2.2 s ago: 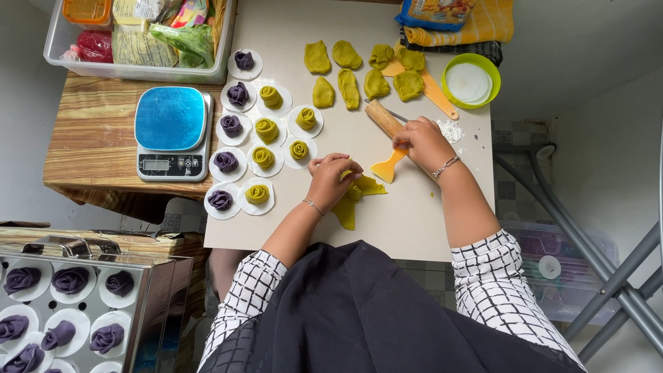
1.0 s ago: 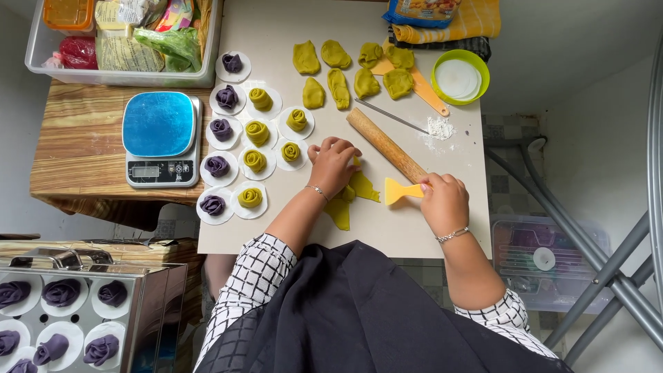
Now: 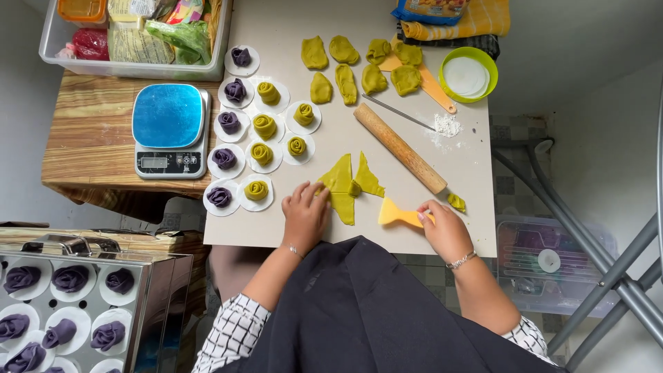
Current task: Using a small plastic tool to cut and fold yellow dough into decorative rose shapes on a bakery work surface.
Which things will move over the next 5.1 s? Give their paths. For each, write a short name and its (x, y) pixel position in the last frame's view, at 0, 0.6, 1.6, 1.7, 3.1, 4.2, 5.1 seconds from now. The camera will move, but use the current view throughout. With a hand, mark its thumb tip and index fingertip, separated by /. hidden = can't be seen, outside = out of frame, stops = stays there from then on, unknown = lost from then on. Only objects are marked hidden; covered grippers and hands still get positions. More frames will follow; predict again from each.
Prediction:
small yellow plastic scraper: (405, 216) (379, 240) (367, 244) (366, 242) (340, 229) (399, 223) (411, 214)
left hand: (326, 202)/(328, 191) (350, 256)/(334, 203) (355, 268)/(333, 209) (355, 260)/(333, 205) (324, 217)/(318, 214) (324, 208)/(328, 195) (322, 206)/(326, 195)
right hand: (421, 216)/(420, 212) (393, 250)/(390, 245) (373, 263)/(378, 248) (373, 263)/(377, 249) (345, 241)/(357, 228) (419, 233)/(428, 226) (350, 217)/(346, 210)

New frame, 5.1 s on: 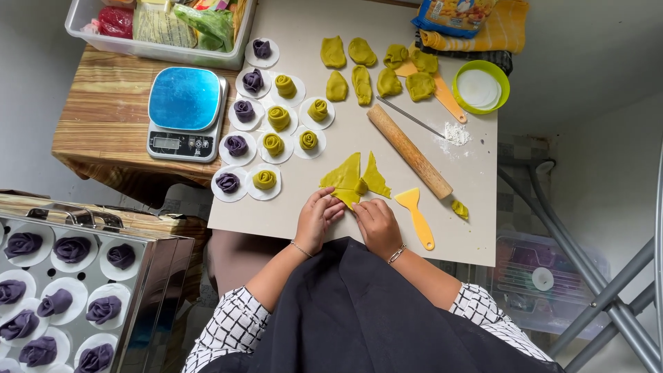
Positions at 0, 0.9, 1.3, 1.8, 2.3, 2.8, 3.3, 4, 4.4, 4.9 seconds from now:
left hand: (329, 199)/(333, 188) (335, 197)/(337, 184) (343, 206)/(340, 188) (353, 218)/(351, 194) (347, 220)/(346, 195) (340, 219)/(335, 195) (339, 218)/(333, 197) (333, 218)/(329, 198) (343, 223)/(329, 198) (347, 224)/(335, 198)
right hand: (356, 212)/(353, 204) (364, 210)/(360, 206) (368, 212)/(362, 208) (373, 213)/(366, 210) (375, 214)/(368, 210) (371, 217)/(364, 215) (374, 216)/(367, 215) (379, 230)/(365, 221) stops

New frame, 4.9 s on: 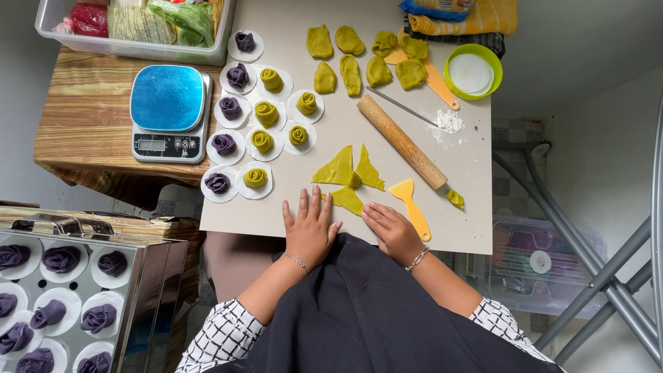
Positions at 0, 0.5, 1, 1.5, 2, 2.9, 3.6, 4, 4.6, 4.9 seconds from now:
thin metal rod: (403, 107) (403, 107) (402, 110) (419, 104) (490, 124) (357, 199) (353, 192) stops
left hand: (341, 221)/(328, 195) (343, 221)/(337, 197) (329, 206)/(322, 180) (329, 206)/(322, 182) (328, 204)/(322, 183) (318, 206)/(317, 181) (344, 207)/(342, 180) (342, 208)/(342, 183) stops
right hand: (377, 224)/(361, 216) (415, 213)/(406, 203) (414, 125)/(418, 115) (423, 108)/(424, 107) (475, 131)/(479, 129) (371, 206)/(366, 201) (375, 202)/(363, 191) (373, 201)/(360, 192) (381, 206)/(369, 194) (381, 207)/(366, 197)

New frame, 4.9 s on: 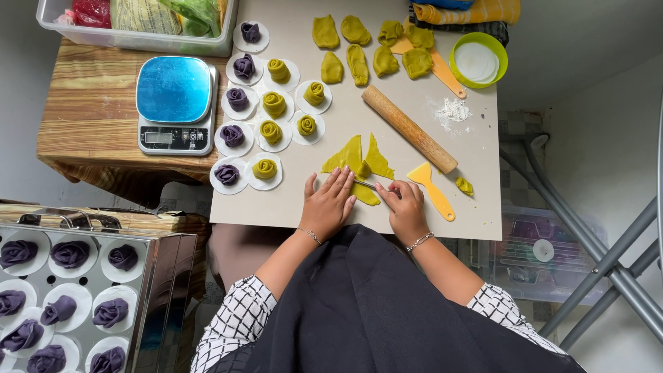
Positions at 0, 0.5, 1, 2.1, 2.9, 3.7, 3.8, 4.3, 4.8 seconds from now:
thin metal rod: (363, 182) (362, 187) (364, 188) (364, 190) (366, 197) (366, 200) (366, 201) (367, 195) (365, 202)
left hand: (354, 198)/(354, 174) (349, 203)/(351, 181) (356, 208)/(354, 180) (355, 210)/(354, 182) (349, 208)/(349, 187) (349, 211)/(348, 192) (349, 211)/(348, 193) (353, 209)/(352, 182) (349, 212)/(345, 193)
right hand: (392, 195)/(377, 185) (386, 198)/(375, 197) (390, 197)/(376, 189) (387, 202)/(375, 193) (392, 205)/(378, 198) (382, 206)/(381, 208) (383, 206)/(381, 209) (387, 204)/(379, 202) (387, 210)/(375, 210)

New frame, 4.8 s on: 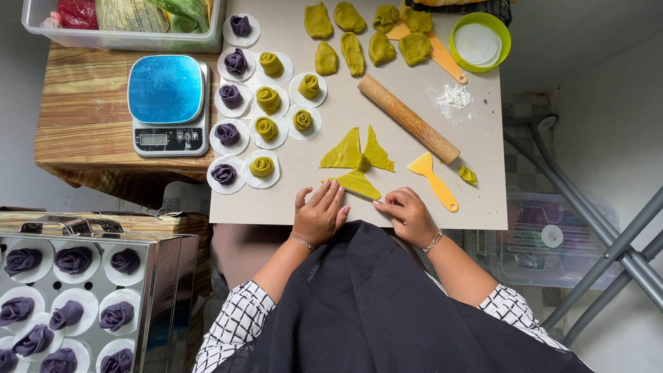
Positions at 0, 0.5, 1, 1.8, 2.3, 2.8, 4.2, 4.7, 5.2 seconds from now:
thin metal rod: (365, 198) (367, 194) (365, 202) (370, 178) (372, 181) (372, 183) (370, 186) (368, 185) (364, 189)
left hand: (349, 209)/(344, 190) (351, 208)/(352, 183) (344, 210)/(344, 193) (347, 201)/(333, 169) (360, 196)/(352, 165) (359, 197)/(356, 171) (365, 204)/(353, 173) (365, 205)/(357, 175) (359, 210)/(351, 184)
right hand: (387, 206)/(375, 207) (387, 202)/(379, 202) (384, 210)/(376, 211) (396, 190)/(384, 183) (396, 192)/(382, 182) (394, 194)/(380, 188) (396, 194)/(384, 186) (394, 196)/(378, 190) (389, 203)/(375, 200)

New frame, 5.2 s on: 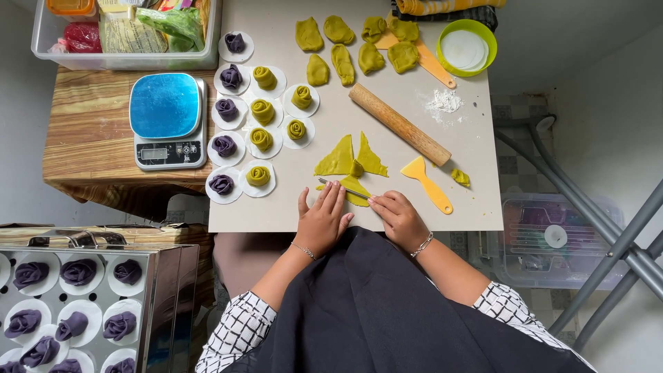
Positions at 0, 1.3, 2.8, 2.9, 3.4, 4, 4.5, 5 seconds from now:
left hand: (352, 215)/(344, 189) (353, 220)/(340, 197) (353, 218)/(339, 191) (354, 214)/(341, 185) (356, 200)/(350, 173) (349, 205)/(344, 183) (353, 205)/(347, 178) (351, 208)/(340, 185)
right hand: (381, 206)/(367, 204) (390, 215)/(371, 212) (389, 208)/(378, 200) (391, 204)/(379, 197) (392, 202)/(377, 190) (387, 207)/(369, 202) (389, 207)/(375, 197) (384, 210)/(371, 207)

